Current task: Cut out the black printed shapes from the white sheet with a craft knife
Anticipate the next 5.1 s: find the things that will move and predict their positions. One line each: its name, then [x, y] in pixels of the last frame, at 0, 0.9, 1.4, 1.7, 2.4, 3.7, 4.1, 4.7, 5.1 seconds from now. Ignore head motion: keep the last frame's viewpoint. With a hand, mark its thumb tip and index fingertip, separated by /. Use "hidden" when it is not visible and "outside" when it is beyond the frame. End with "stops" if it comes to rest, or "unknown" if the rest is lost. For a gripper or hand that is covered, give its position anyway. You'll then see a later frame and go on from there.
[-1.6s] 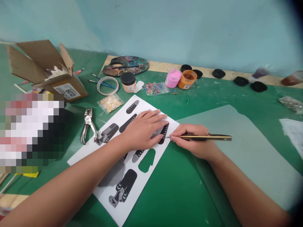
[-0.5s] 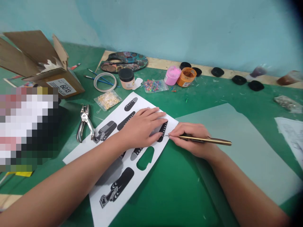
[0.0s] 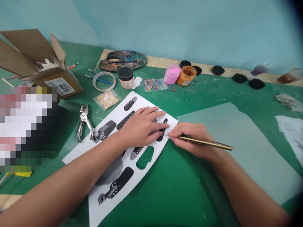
white sheet with black printed shapes: [124, 156] [124, 156] [124, 156] [124, 156] [124, 157] [124, 157] [121, 154] [120, 136] [121, 146]
yellow and black craft knife: [199, 141] [199, 144] [201, 140] [200, 141] [200, 147] [204, 134] [198, 138] [199, 145] [194, 153]
left hand: [160, 132]/[169, 127] [159, 132]/[169, 127] [160, 133]/[168, 128] [160, 133]/[168, 128] [160, 133]/[168, 128] [161, 135]/[166, 120] [159, 145]/[156, 117] [151, 156]/[144, 130] [143, 186]/[149, 153]
right hand: [174, 138]/[172, 142] [174, 139]/[174, 143] [172, 137]/[173, 140] [173, 138]/[174, 141] [172, 140]/[172, 144] [176, 127]/[178, 128] [171, 133]/[173, 133] [169, 145]/[172, 146] [166, 166]/[169, 158]

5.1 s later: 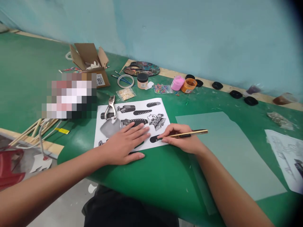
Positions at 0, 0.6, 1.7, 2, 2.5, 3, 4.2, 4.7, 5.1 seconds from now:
white sheet with black printed shapes: [132, 125] [132, 127] [139, 125] [140, 125] [139, 124] [139, 124] [134, 126] [133, 135] [132, 137]
yellow and black craft knife: [183, 134] [185, 133] [179, 139] [179, 139] [179, 140] [178, 141] [182, 137] [171, 141] [166, 141]
metal hole punch pliers: [111, 107] [111, 107] [111, 107] [111, 107] [111, 107] [111, 107] [111, 107] [111, 107] [119, 103]
left hand: [143, 156]/[151, 135] [154, 143]/[157, 129] [153, 143]/[157, 130] [153, 143]/[157, 129] [153, 144]/[157, 129] [153, 144]/[157, 130] [131, 136]/[132, 126] [128, 159]/[127, 141] [126, 107]/[115, 105]
right hand: [162, 140]/[165, 137] [163, 143]/[165, 139] [159, 148]/[160, 147] [159, 147]/[160, 147] [158, 147]/[160, 147] [158, 148]/[160, 149] [161, 147]/[165, 146] [160, 133]/[155, 129] [157, 139]/[155, 135]

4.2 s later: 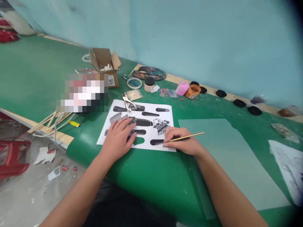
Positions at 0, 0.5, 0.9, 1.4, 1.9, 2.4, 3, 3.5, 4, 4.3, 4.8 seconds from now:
white sheet with black printed shapes: [139, 125] [137, 132] [136, 135] [135, 136] [138, 129] [134, 129] [141, 138] [159, 142] stops
yellow and black craft knife: [184, 137] [173, 141] [169, 142] [169, 142] [168, 137] [182, 127] [207, 128] [199, 124] [196, 130] stops
metal hole punch pliers: [127, 102] [127, 102] [127, 102] [121, 91] [117, 90] stops
left hand: [135, 133]/[136, 125] [131, 155]/[131, 138] [133, 106]/[122, 104] [120, 96]/[118, 90] [147, 138]/[147, 124] [158, 153]/[153, 136] [166, 128]/[173, 116] [173, 124]/[171, 110] [173, 125]/[172, 110] [173, 125]/[174, 112] [173, 125]/[174, 112]
right hand: [163, 146]/[167, 145] [163, 133]/[158, 129] [160, 139]/[158, 135] [160, 139]/[158, 135] [161, 132]/[160, 126] [177, 120]/[176, 117] [199, 113]/[189, 109] [180, 116]/[180, 118] [179, 120]/[178, 121] stops

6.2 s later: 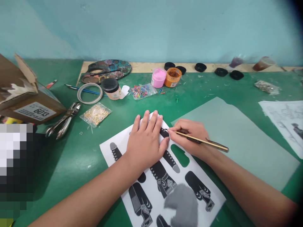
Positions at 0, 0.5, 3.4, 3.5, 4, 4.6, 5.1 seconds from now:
yellow and black craft knife: [197, 140] [198, 141] [181, 148] [181, 148] [181, 148] [174, 143] [175, 145]
right hand: [170, 131]/[173, 137] [171, 132]/[174, 137] [169, 136]/[167, 138] [169, 136]/[166, 138] [169, 134]/[167, 136] [161, 139]/[169, 134] [161, 141]/[168, 137]

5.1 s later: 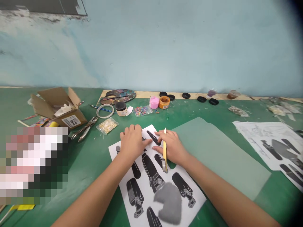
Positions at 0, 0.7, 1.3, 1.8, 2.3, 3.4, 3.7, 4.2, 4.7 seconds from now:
white sheet with black printed shapes: [153, 175] [154, 177] [155, 175] [146, 171] [145, 170] [144, 169] [144, 168] [143, 167] [137, 169]
yellow and black craft knife: [165, 151] [164, 148] [176, 145] [183, 145] [182, 148] [177, 152] [178, 153] [178, 153] [190, 137]
left hand: [149, 139]/[140, 133] [149, 143]/[138, 135] [146, 134]/[148, 124] [162, 137]/[156, 145] [161, 140]/[153, 145] [162, 142]/[155, 147] [162, 142]/[153, 147] [161, 140]/[153, 146] [153, 140]/[149, 129]
right hand: [154, 148]/[159, 144] [154, 145]/[158, 140] [163, 136]/[171, 137] [165, 136]/[172, 137] [164, 138]/[171, 138] [164, 141]/[174, 143] [164, 142]/[175, 144] [164, 141]/[175, 143] [179, 125]/[167, 127]

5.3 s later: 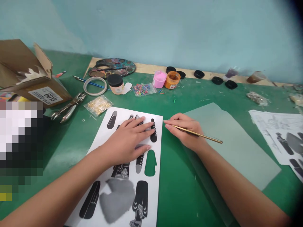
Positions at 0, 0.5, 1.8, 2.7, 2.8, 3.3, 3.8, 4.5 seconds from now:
white sheet with black printed shapes: [125, 164] [121, 164] [121, 164] [121, 164] [121, 164] [121, 164] [122, 167] [119, 175]
yellow and black craft knife: [194, 132] [188, 134] [188, 139] [189, 141] [189, 141] [189, 143] [172, 140] [184, 151]
left hand: [149, 147]/[154, 133] [146, 149]/[155, 143] [145, 149]/[156, 143] [146, 149]/[155, 143] [146, 148]/[155, 143] [145, 143]/[151, 126] [146, 134]/[146, 124] [155, 139]/[148, 146]
right hand: [167, 125]/[162, 123] [163, 139]/[162, 138] [164, 140]/[161, 144] [164, 141]/[163, 144] [164, 142]/[162, 144] [167, 129]/[165, 122] [158, 134]/[167, 131] [157, 142]/[171, 135]

